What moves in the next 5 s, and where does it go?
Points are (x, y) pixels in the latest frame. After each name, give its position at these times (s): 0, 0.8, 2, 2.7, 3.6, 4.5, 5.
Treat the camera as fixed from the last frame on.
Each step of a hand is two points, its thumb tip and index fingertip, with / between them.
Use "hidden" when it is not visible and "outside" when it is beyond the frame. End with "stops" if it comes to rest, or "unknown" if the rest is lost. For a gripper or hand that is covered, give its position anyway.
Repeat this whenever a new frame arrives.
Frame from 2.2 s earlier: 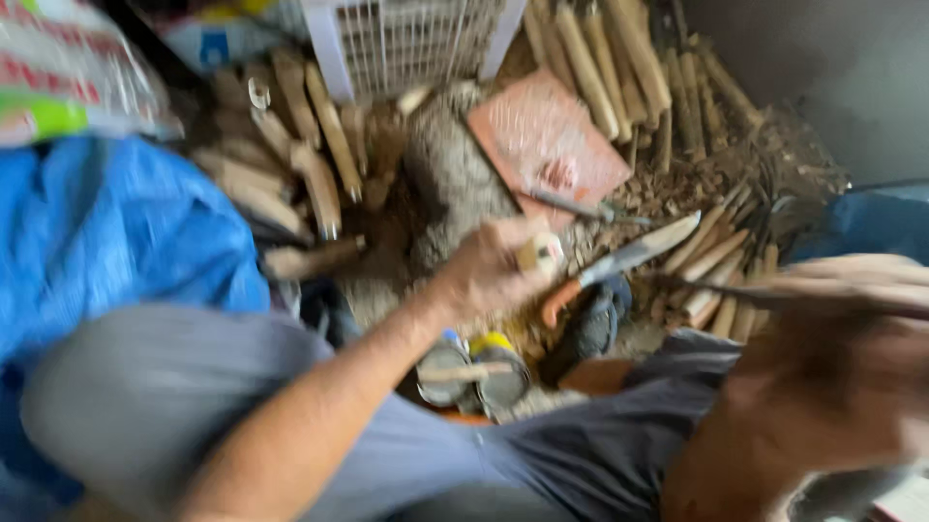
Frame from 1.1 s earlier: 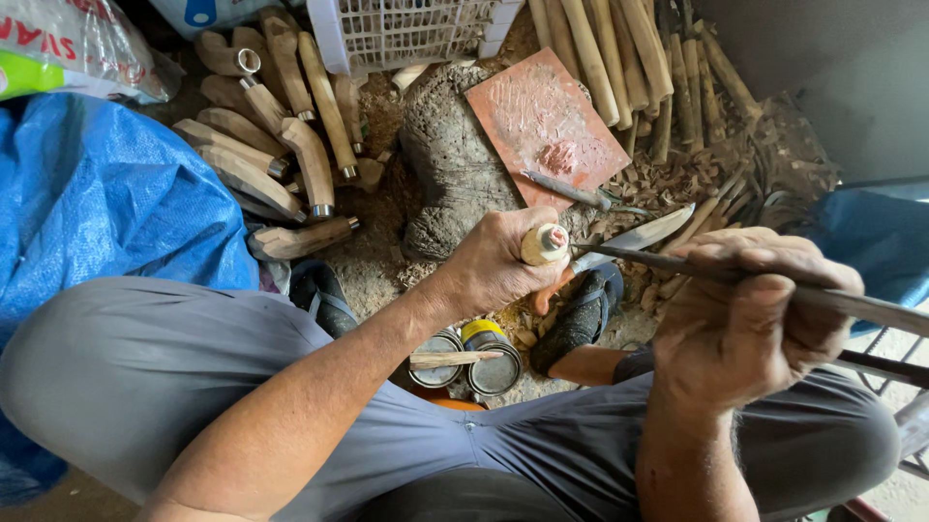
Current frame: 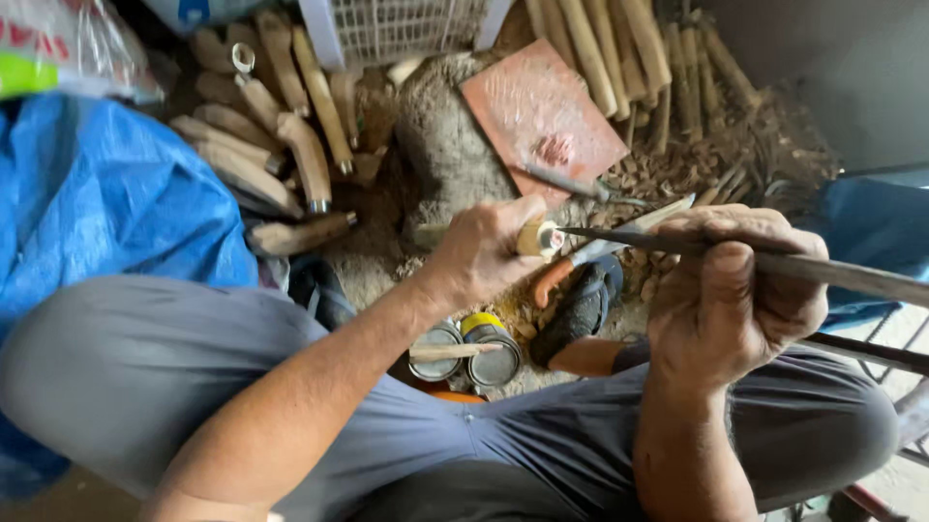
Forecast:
wooden handle with metal ferrule: (536, 239) (533, 236) (522, 222) (479, 173) (494, 176) stops
curved steel sickle blade: (791, 267) (781, 275) (765, 212) (662, 176) (654, 178) (652, 192) (656, 191)
left hand: (559, 247)/(533, 244) (552, 251)/(530, 244) (555, 232)/(527, 233) (533, 170)/(530, 145) (543, 180)/(540, 158) (537, 177)/(533, 155) (537, 180)/(535, 165)
right hand: (735, 251)/(731, 246) (716, 258)/(715, 243) (713, 210)/(705, 203) (616, 157)/(619, 148) (615, 157)/(619, 154) (617, 165)/(619, 170) (624, 166)/(623, 169)

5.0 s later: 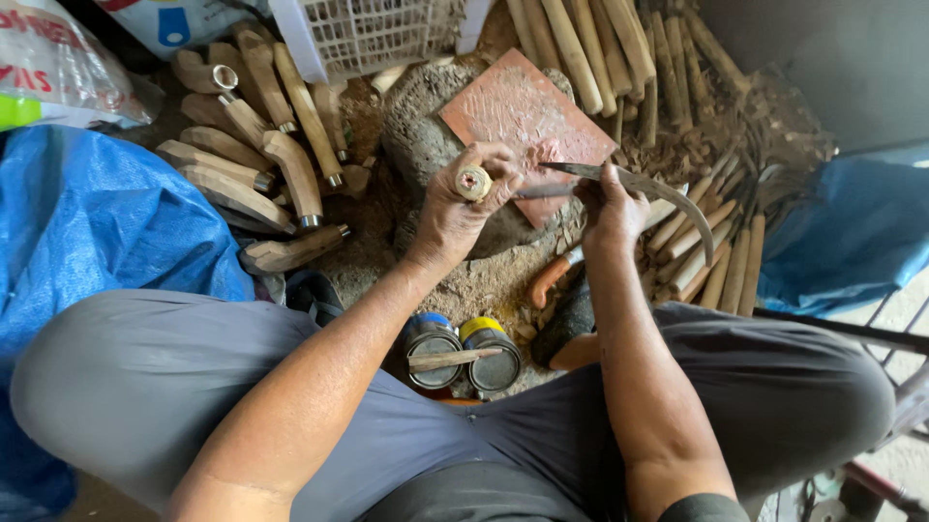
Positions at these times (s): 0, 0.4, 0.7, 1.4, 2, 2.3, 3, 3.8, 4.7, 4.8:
wooden handle with metal ferrule: (472, 183) (491, 172) (497, 171) (490, 163) (497, 171) (492, 172) (504, 186) (511, 194) (512, 202) (513, 204)
curved steel sickle blade: (646, 184) (683, 162) (689, 193) (665, 268) (683, 255) (674, 313) (720, 235) (791, 269) (775, 268) (780, 280)
left hand: (521, 184)/(517, 168) (518, 168)/(507, 160) (522, 172)/(512, 178) (521, 169)/(515, 165) (527, 177)/(523, 165) (521, 174)/(518, 172) (549, 210)/(547, 201) (545, 201)/(529, 197) (546, 213)/(534, 203) (546, 214)/(537, 207)
right hand: (612, 161)/(611, 164) (665, 151)/(656, 143) (645, 183)/(644, 165) (603, 250)/(610, 219) (637, 250)/(643, 215) (565, 264)/(584, 239) (690, 235)/(690, 213) (733, 243)/(742, 218) (681, 231)/(682, 226) (708, 244)/(709, 231)

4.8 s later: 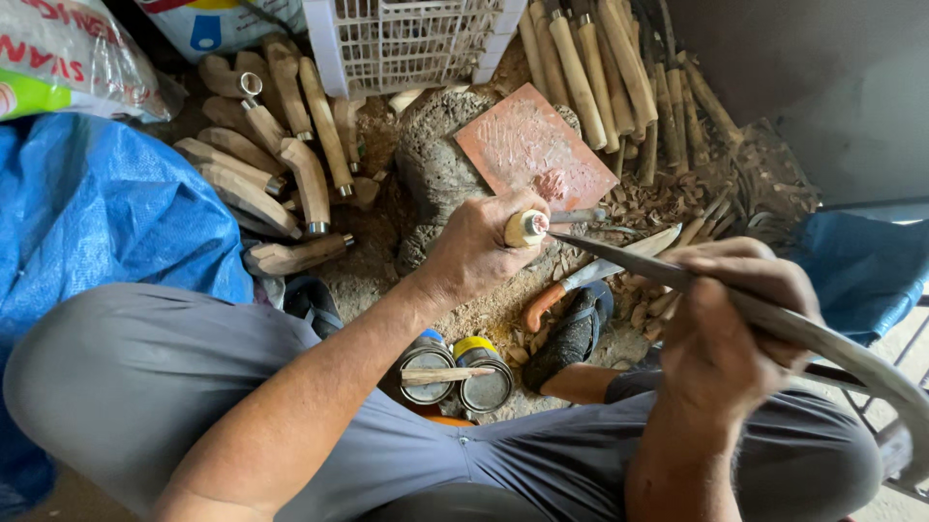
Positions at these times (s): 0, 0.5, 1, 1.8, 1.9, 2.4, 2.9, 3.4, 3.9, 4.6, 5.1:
curved steel sickle blade: (777, 319) (772, 310) (764, 317) (758, 287) (760, 280) (748, 306) (745, 298) (745, 294) (744, 293) (758, 229) (729, 223)
right hand: (711, 281)/(712, 269) (706, 272)/(702, 265) (634, 260)/(638, 252) (637, 242)/(636, 247) (631, 242)/(632, 244) (661, 262)/(663, 258) (668, 251)/(666, 253) (685, 257)/(681, 256) (660, 244)/(659, 249) (752, 194)/(709, 171) (804, 204)/(696, 213)

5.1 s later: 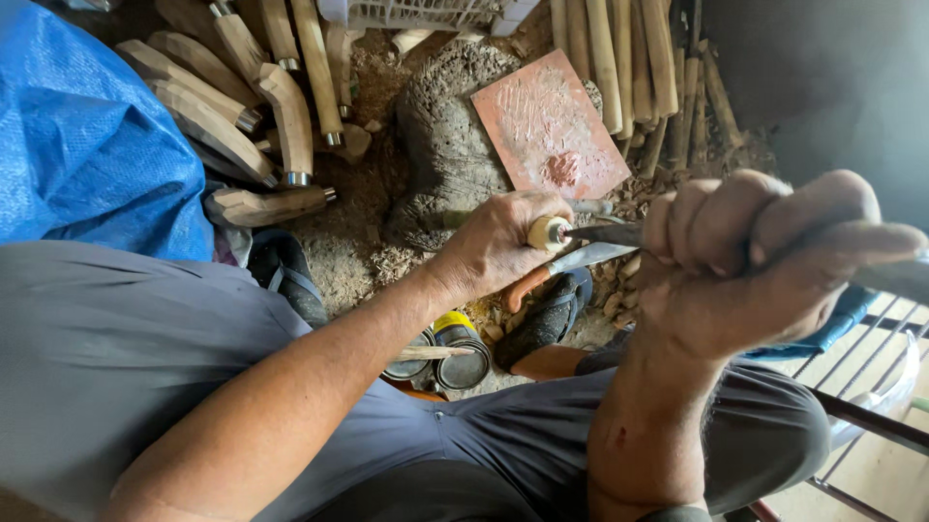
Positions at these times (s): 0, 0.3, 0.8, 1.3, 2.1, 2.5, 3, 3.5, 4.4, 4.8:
wooden handle with metal ferrule: (544, 233) (547, 235) (547, 238) (551, 231) (571, 274) (543, 295) (579, 252) (575, 250) (620, 297) (627, 320)
curved steel sickle blade: (813, 261) (789, 266) (759, 248) (790, 243) (865, 152) (820, 135) (836, 133) (867, 122) outside outside
left hand: (562, 244)/(564, 231) (566, 249)/(563, 233) (563, 244)/(564, 225) (570, 239)/(572, 214) (600, 293)/(612, 243) (580, 264)/(595, 240) (608, 275)/(604, 239) (605, 273)/(602, 238) (648, 328)/(630, 291) (667, 364)/(650, 320)
right hand: (914, 259)/(772, 241) (864, 280)/(749, 259) (834, 244)/(740, 241) (827, 220)/(729, 238) outside/(891, 111) outside/(870, 91) outside/(853, 119) outside/(851, 128) outside outside

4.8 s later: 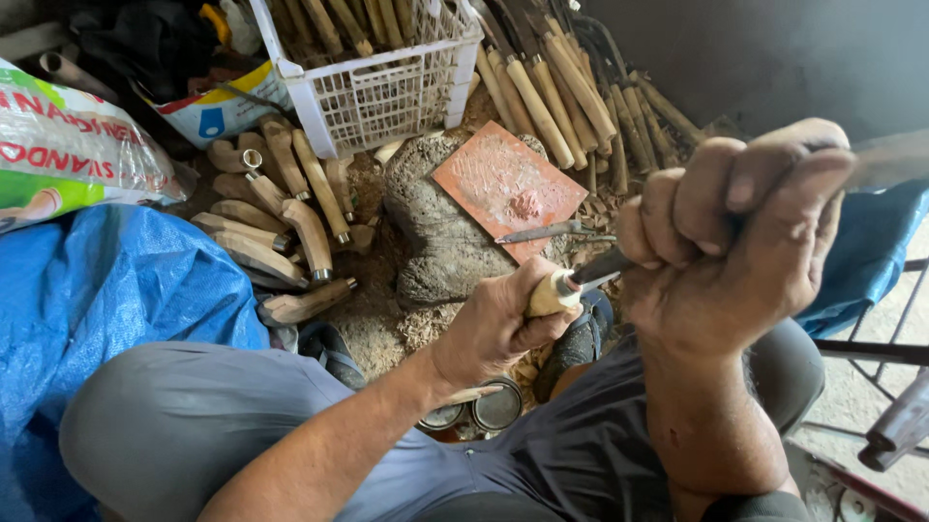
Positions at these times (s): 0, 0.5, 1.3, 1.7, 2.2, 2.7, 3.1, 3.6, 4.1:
wooden handle with metal ferrule: (547, 296) (544, 296) (536, 298) (524, 292) (517, 287) (517, 291) (509, 284) (475, 231) (513, 217)
curved steel sickle blade: (777, 196) (794, 230) (808, 251) (766, 244) (772, 247) (734, 227) (683, 196) (620, 149) (712, 193)
left hand: (581, 318)/(572, 293) (562, 323)/(559, 289) (568, 322)/(559, 301) (547, 316)/(545, 295) (545, 301)/(535, 292) (547, 309)/(536, 297) (524, 301)/(532, 284) (501, 231)/(487, 225) (545, 220)/(539, 217)
right hand: (846, 186)/(741, 208) (914, 226)/(821, 243) outside/(852, 241) (846, 244)/(762, 238) (881, 251)/(792, 236) (814, 227)/(712, 235) (714, 178)/(638, 204) (553, 157)/(551, 172) (731, 124)/(688, 146)

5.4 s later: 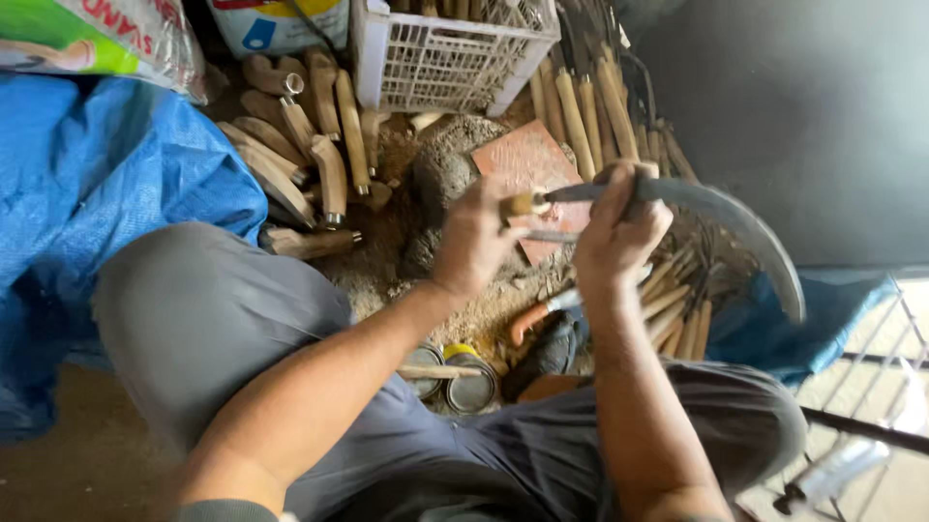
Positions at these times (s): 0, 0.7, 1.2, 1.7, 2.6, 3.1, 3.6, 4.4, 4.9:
wooden handle with metal ferrule: (517, 207) (599, 185) (513, 197) (561, 260) (591, 241) (569, 219) (570, 221) (542, 216) (527, 213)
curved steel sickle blade: (690, 196) (800, 180) (693, 143) (757, 122) (759, 111) (766, 110) (755, 121) (706, 136) (678, 145)
left hand: (544, 214)/(526, 172) (614, 209)/(619, 167) (533, 205)/(527, 177) (590, 263)/(594, 221) (622, 258)/(598, 233) (605, 223)/(572, 230) (594, 238)/(581, 221) (676, 209)/(678, 138) (530, 236)/(531, 197)
right hand: (678, 156)/(654, 164) (805, 172)/(768, 165) (629, 141)/(615, 156) (772, 109)/(753, 111) (799, 89)/(752, 94) (798, 100)/(749, 115) (782, 100)/(741, 126) (777, 149)/(775, 138) (626, 193)/(630, 204)

